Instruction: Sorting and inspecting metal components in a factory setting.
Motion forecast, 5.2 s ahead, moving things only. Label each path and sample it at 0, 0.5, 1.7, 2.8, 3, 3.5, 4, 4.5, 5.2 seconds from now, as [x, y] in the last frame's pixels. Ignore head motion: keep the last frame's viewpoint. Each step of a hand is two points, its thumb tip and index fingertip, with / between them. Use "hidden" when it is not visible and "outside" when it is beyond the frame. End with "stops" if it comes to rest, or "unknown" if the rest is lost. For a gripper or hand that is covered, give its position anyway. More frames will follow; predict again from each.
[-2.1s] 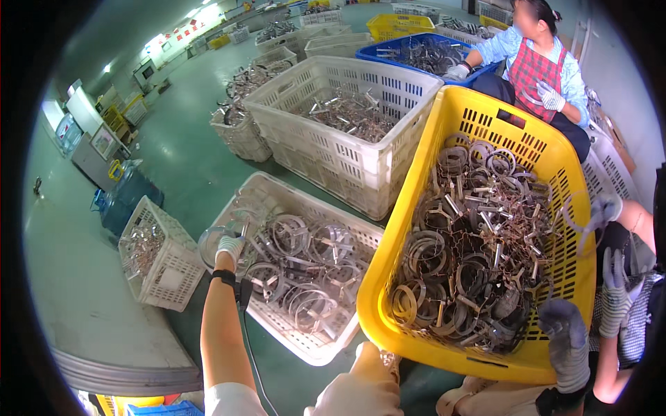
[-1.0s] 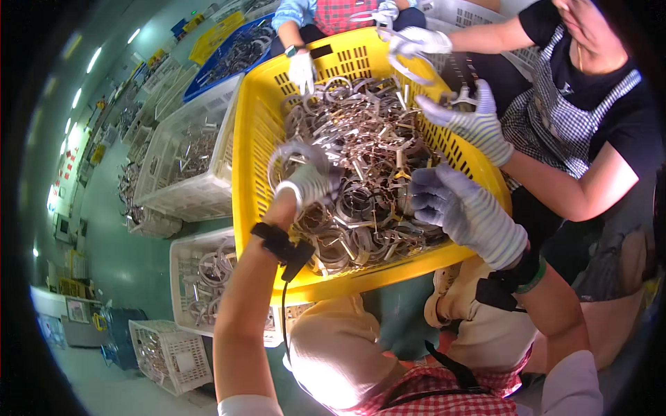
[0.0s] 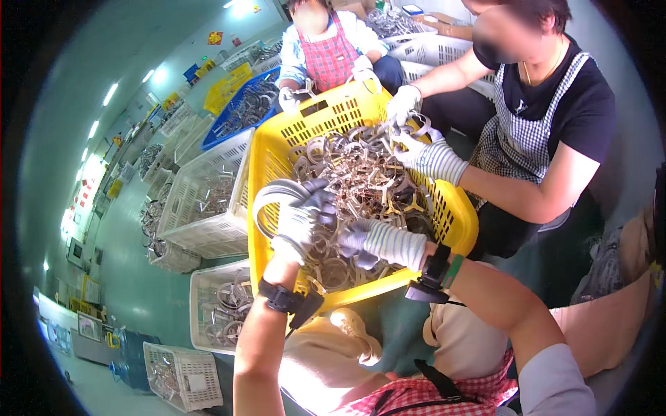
bunch of silver metal rings: [281, 206] [287, 261] [277, 292] [253, 283] [262, 282] [259, 290] [282, 291] [290, 291] [281, 296]
wire rack with Y-shaped prongs: [352, 231] [390, 217] [440, 206] [350, 238] [366, 232] [350, 204] [344, 215] [345, 228] [343, 235]
silver metal ring: hidden hidden [357, 219] [309, 238] [313, 224] [336, 188] [325, 199] [331, 218] [334, 226]
left hand: [326, 192]/[327, 184] [325, 273]/[346, 273] [329, 265]/[331, 245] [289, 255]/[293, 246] [316, 270]/[309, 253] [296, 253]/[275, 221] [340, 276]/[292, 221] [343, 263]/[320, 225] [339, 264]/[318, 232]
right hand: [341, 238]/[342, 244] [368, 233]/[363, 224] [384, 207]/[378, 211] [387, 245]/[374, 229] [393, 228]/[383, 211] [382, 220]/[373, 225] [370, 234]/[361, 252] [359, 254]/[352, 260] [359, 248]/[356, 254]

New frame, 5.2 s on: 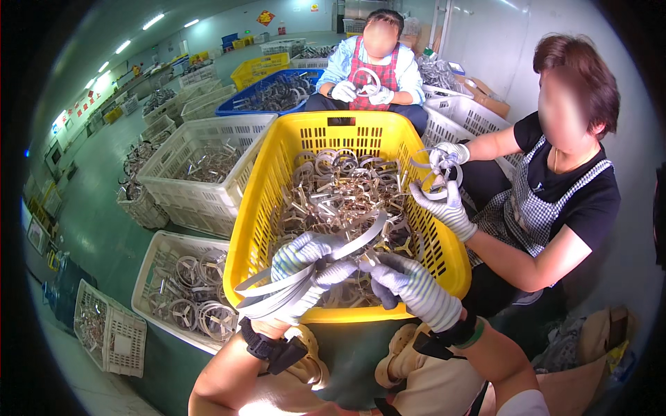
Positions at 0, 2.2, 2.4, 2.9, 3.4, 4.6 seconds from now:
bunch of silver metal rings: [276, 291] [285, 295] [287, 304] [243, 267] [239, 272] [263, 284]
wire rack with Y-shaped prongs: [364, 248] [427, 237] [435, 232] [362, 263] [362, 267] [394, 222]
silver metal ring: [358, 236] [426, 226] [434, 220] [380, 258] [386, 258] [402, 233]
silver metal ring: hidden [373, 252] [380, 259] [324, 218] [324, 221] [370, 202]
left hand: [355, 275]/[341, 236] [357, 273]/[367, 263] [352, 294]/[361, 283] [290, 233]/[309, 231] [286, 231]/[309, 236] [327, 256]/[320, 218]
right hand: [374, 267]/[364, 272] [404, 246]/[391, 237] [418, 239]/[403, 237] [396, 276]/[391, 254] [400, 270]/[399, 255] [419, 240]/[405, 252]

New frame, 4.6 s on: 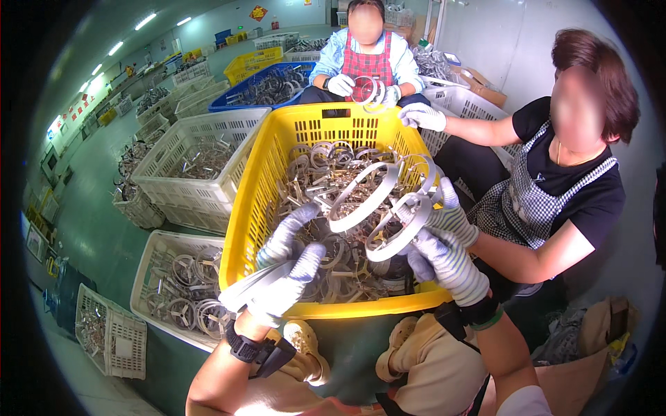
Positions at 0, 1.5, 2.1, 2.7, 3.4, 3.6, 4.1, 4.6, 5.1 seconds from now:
bunch of silver metal rings: [255, 286] [274, 274] [275, 292] [270, 292] [334, 303] [338, 298] [285, 310] [240, 269] [249, 272]
wire rack with Y-shaped prongs: [390, 216] [391, 208] [380, 232] [381, 235] [374, 262] [388, 258] [452, 214] [376, 248] [369, 246]
silver metal ring: [399, 228] [397, 211] [389, 239] [386, 239] [375, 270] [388, 269] [449, 213] [398, 251] [388, 246]
silver metal ring: [364, 197] [379, 184] [368, 212] [368, 216] [367, 238] [383, 233] [459, 185] [369, 241] [361, 239]
silver metal ring: hidden hidden hidden hidden hidden hidden [388, 252] [318, 221] [335, 222]
left hand: [321, 255]/[313, 214] [340, 243]/[328, 198] [336, 258]/[325, 216] [338, 256]/[340, 234] [386, 350]/[385, 338] [382, 336]/[383, 328] [359, 293]/[371, 278] [285, 233]/[297, 229] [317, 253]/[322, 232]
right hand: [417, 235]/[402, 248] [417, 227]/[395, 251] [405, 254]/[387, 273] [409, 252]/[390, 273] [359, 308]/[342, 293] [367, 299]/[349, 269] [426, 239]/[413, 232] [403, 271]/[397, 248] [402, 265]/[396, 248]

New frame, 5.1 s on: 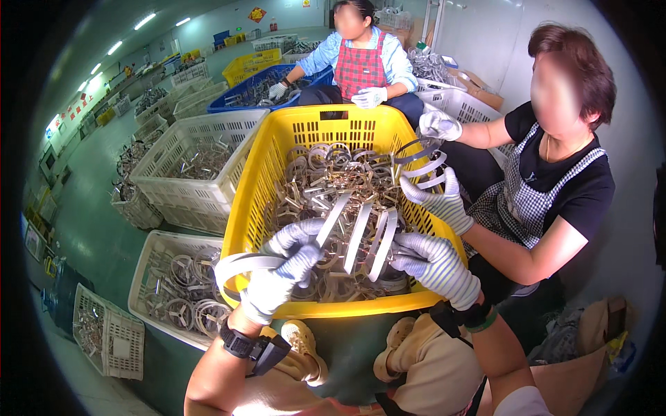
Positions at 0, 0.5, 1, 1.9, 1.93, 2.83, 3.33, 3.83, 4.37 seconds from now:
bunch of silver metal rings: [248, 268] [256, 289] [248, 275] [252, 305] [252, 305] [165, 247] [143, 309] [160, 171] [302, 240]
wire rack with Y-shaped prongs: [364, 244] [366, 236] [365, 230] [355, 257] [355, 258] [179, 174] hidden hidden hidden
silver metal ring: [383, 244] [381, 242] [386, 238] [374, 264] [374, 265] [191, 184] hidden hidden hidden
silver metal ring: [357, 238] [357, 233] [361, 225] [351, 249] [351, 250] [183, 173] hidden hidden hidden
silver metal ring: [331, 220] [341, 221] [330, 212] [329, 240] [329, 241] [174, 163] hidden hidden hidden
left hand: [313, 251]/[318, 230] [324, 260]/[332, 235] [310, 252]/[308, 238] [313, 280]/[316, 267] [314, 280]/[317, 267] [200, 211]/[204, 207] [157, 311]/[154, 303] [212, 184]/[209, 188] [319, 254]/[311, 250]
right hand: [396, 263]/[391, 247] [394, 258]/[387, 245] [396, 251]/[390, 246] [387, 276]/[380, 271] [387, 277]/[380, 272] [358, 250]/[348, 244] [378, 243]/[368, 244] [391, 226]/[377, 229] [425, 226]/[412, 225]

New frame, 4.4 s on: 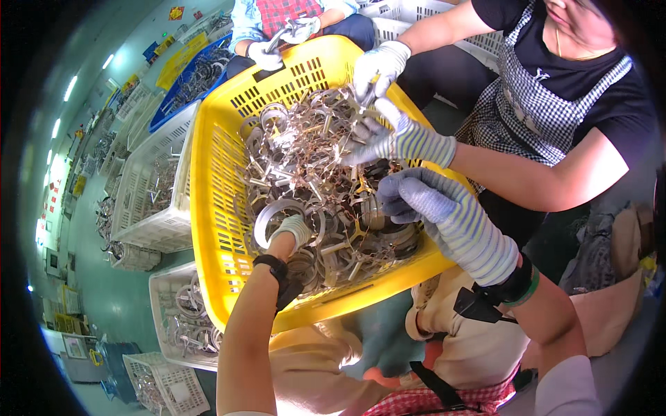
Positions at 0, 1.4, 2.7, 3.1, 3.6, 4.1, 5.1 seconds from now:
bunch of silver metal rings: [284, 222] [300, 303] [211, 336] [189, 334] [202, 337] [213, 356] [223, 380]
wire rack with yellow Y-shaped prongs: hidden [416, 305] [426, 192] [378, 260] [344, 271] [349, 242] [355, 235]
silver metal ring: hidden [355, 281] [279, 239] [235, 250] [251, 261] [270, 265] [268, 260]
left hand: [307, 230]/[298, 228] [368, 321]/[370, 311] [279, 294]/[284, 281] [206, 278]/[226, 261] [224, 284]/[246, 274] [296, 336]/[263, 309] [298, 342]/[258, 290]
right hand: [406, 185]/[386, 185] [345, 310]/[324, 294] [395, 212]/[384, 195] [380, 275]/[362, 239] [375, 275]/[367, 248] [378, 248]/[372, 227] [405, 246]/[392, 225]

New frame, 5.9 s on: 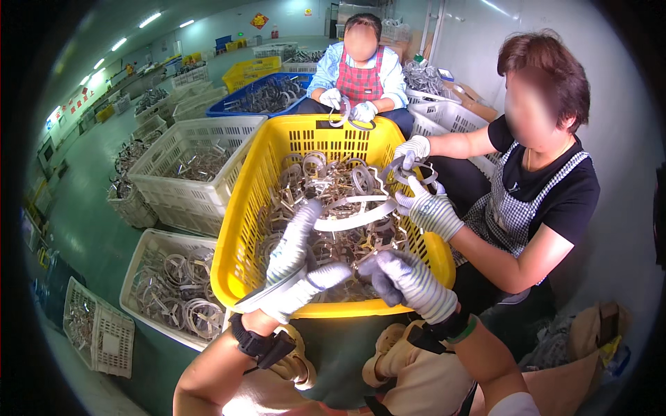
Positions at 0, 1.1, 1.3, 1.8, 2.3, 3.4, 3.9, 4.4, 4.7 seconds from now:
bunch of silver metal rings: [268, 294] [269, 290] [273, 292] [270, 289] [268, 288] [331, 300] [304, 280] [244, 257] [233, 253]
wire rack with yellow Y-shaped prongs: [364, 234] [366, 239] [354, 249] [367, 233] [363, 238] [383, 280] [416, 254] [415, 247] [361, 249]
silver metal ring: [354, 213] [353, 225] [344, 236] [361, 219] [354, 227] [376, 276] [407, 251] [414, 247] [371, 247]
silver metal ring: hidden hidden hidden hidden hidden hidden [347, 266] [324, 225] [309, 219]
left hand: [346, 275]/[315, 206] [347, 281]/[331, 213] [347, 269]/[337, 242] [340, 261]/[326, 213] [338, 265]/[329, 236] [374, 343]/[365, 328] [370, 305]/[372, 287] [298, 241]/[308, 236] [277, 221]/[290, 220]
right hand: [382, 255]/[366, 272] [377, 258]/[360, 269] [366, 264]/[354, 270] [382, 252]/[365, 260] [375, 253]/[359, 265] [352, 305]/[340, 279] [412, 241]/[375, 230] [383, 250]/[382, 237] [381, 270]/[375, 248]

